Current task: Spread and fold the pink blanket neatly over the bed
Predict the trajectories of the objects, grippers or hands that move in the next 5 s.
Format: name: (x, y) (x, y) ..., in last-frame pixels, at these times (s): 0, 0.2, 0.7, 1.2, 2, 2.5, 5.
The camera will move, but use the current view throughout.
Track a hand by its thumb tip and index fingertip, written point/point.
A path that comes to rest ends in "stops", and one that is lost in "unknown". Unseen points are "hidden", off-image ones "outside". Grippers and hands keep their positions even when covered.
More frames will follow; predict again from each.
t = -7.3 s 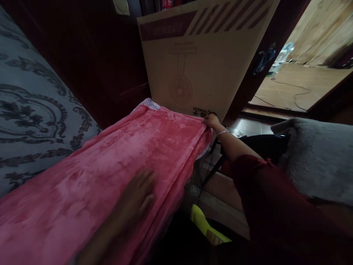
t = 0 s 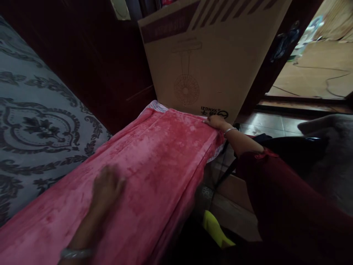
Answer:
pink plush blanket: (124, 180) (121, 182) (116, 192) (107, 211) (114, 231) (119, 220) (103, 225)
left hand: (131, 178)/(127, 165) (172, 188)/(172, 170) (178, 191)/(181, 175) (149, 186)/(146, 172) (144, 179)/(133, 170) unknown
right hand: (202, 122)/(207, 123) (202, 121)/(208, 123) (203, 121)/(209, 122) (200, 120)/(206, 121) (169, 136)/(165, 130) (169, 132)/(166, 127) (178, 125)/(176, 121)

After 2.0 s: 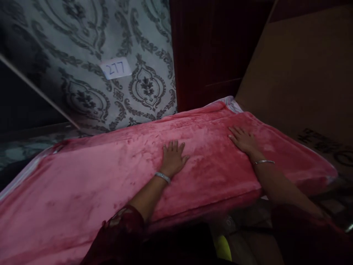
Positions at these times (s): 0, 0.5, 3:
pink plush blanket: (152, 173) (155, 169) (150, 164)
right hand: (228, 135)/(228, 127) (232, 131)/(230, 126) (248, 129)/(246, 124)

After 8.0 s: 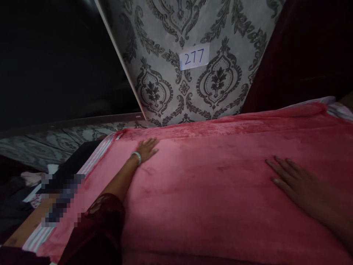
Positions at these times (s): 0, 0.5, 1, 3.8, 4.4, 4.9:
pink plush blanket: (221, 184) (217, 183) (219, 184) (207, 177) (205, 195) (205, 194)
left hand: (157, 150)/(159, 141) (124, 142)/(125, 139) (146, 140)/(144, 135) (56, 248)/(50, 254) (61, 250)/(65, 233) (66, 244)/(76, 231)

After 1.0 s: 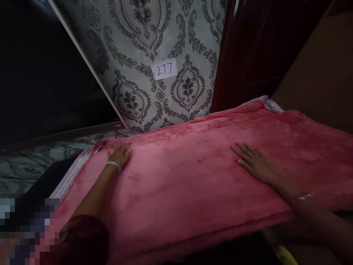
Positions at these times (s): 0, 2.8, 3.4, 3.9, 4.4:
pink plush blanket: (201, 177) (191, 172) (189, 187) stops
left hand: (130, 149)/(127, 144) outside outside outside outside

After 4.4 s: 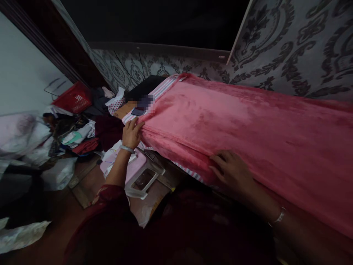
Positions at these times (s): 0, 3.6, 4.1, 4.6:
pink plush blanket: (262, 144) (259, 140) (246, 146) (246, 142)
left hand: (139, 132)/(144, 123) (177, 82)/(172, 81) unknown
right hand: (212, 163)/(209, 161) (211, 135)/(205, 134) (277, 109)/(276, 107) (285, 105)/(281, 109)

